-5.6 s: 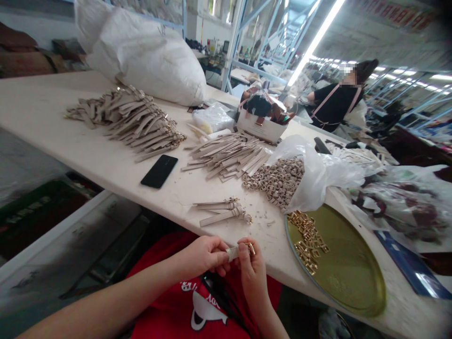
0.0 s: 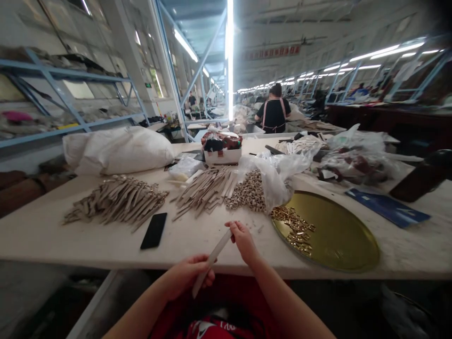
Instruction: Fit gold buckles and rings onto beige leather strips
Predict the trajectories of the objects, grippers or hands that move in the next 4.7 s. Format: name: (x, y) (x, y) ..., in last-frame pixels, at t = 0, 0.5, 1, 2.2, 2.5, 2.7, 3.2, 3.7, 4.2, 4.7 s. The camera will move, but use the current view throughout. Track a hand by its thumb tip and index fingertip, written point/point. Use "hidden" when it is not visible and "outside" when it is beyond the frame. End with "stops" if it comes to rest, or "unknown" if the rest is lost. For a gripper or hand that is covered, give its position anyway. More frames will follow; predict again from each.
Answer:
plain beige leather strip: (210, 261) (213, 240) (212, 241) (211, 253) (214, 255) (216, 250) (219, 241) (218, 239) (219, 241) (216, 244)
small beige leather ring: hidden (236, 204) (231, 216) (249, 238) (244, 237) (236, 230) (235, 230) (233, 227) (233, 229) (227, 237)
left hand: (213, 264)/(216, 264) (221, 230)/(222, 229) (220, 230)/(222, 231) (221, 237)/(223, 240) (226, 238)/(228, 244) (226, 235)/(230, 243) (224, 239)/(226, 249) (223, 237)/(226, 246) (222, 237)/(225, 246) (222, 241)/(221, 251)
right hand: (231, 221)/(225, 226) (238, 206)/(236, 206) (232, 218)/(232, 219) (250, 237)/(252, 234) (243, 235)/(247, 237) (238, 227)/(238, 231) (231, 231)/(235, 231) (234, 226)/(234, 230) (232, 228)/(232, 232) (225, 238)/(229, 240)

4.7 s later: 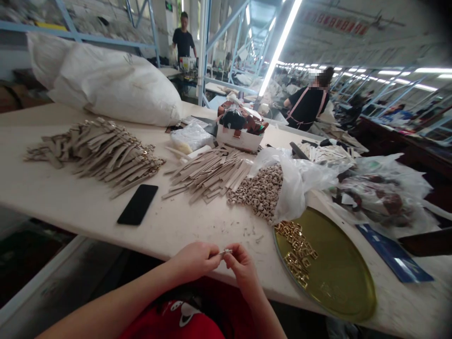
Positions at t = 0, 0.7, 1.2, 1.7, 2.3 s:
plain beige leather strip: (210, 256) (201, 237) (197, 240) stops
small beige leather ring: hidden hidden hidden (236, 203) (237, 218)
left hand: (220, 256)/(215, 267) (217, 224)/(218, 230) (207, 219)/(210, 224) stops
right hand: (225, 253)/(227, 254) (244, 215)/(241, 216) (243, 208)/(242, 210) (242, 211)/(239, 211) (239, 218)/(243, 217)

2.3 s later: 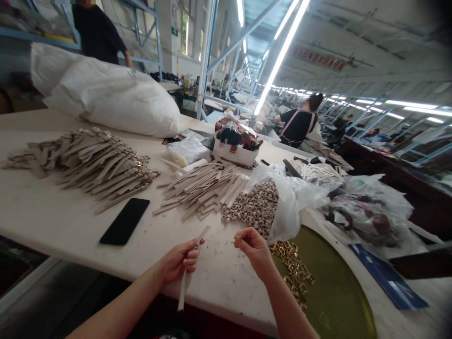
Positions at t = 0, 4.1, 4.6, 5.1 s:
small clear plastic bag: (311, 195) hidden (323, 188) (309, 192)

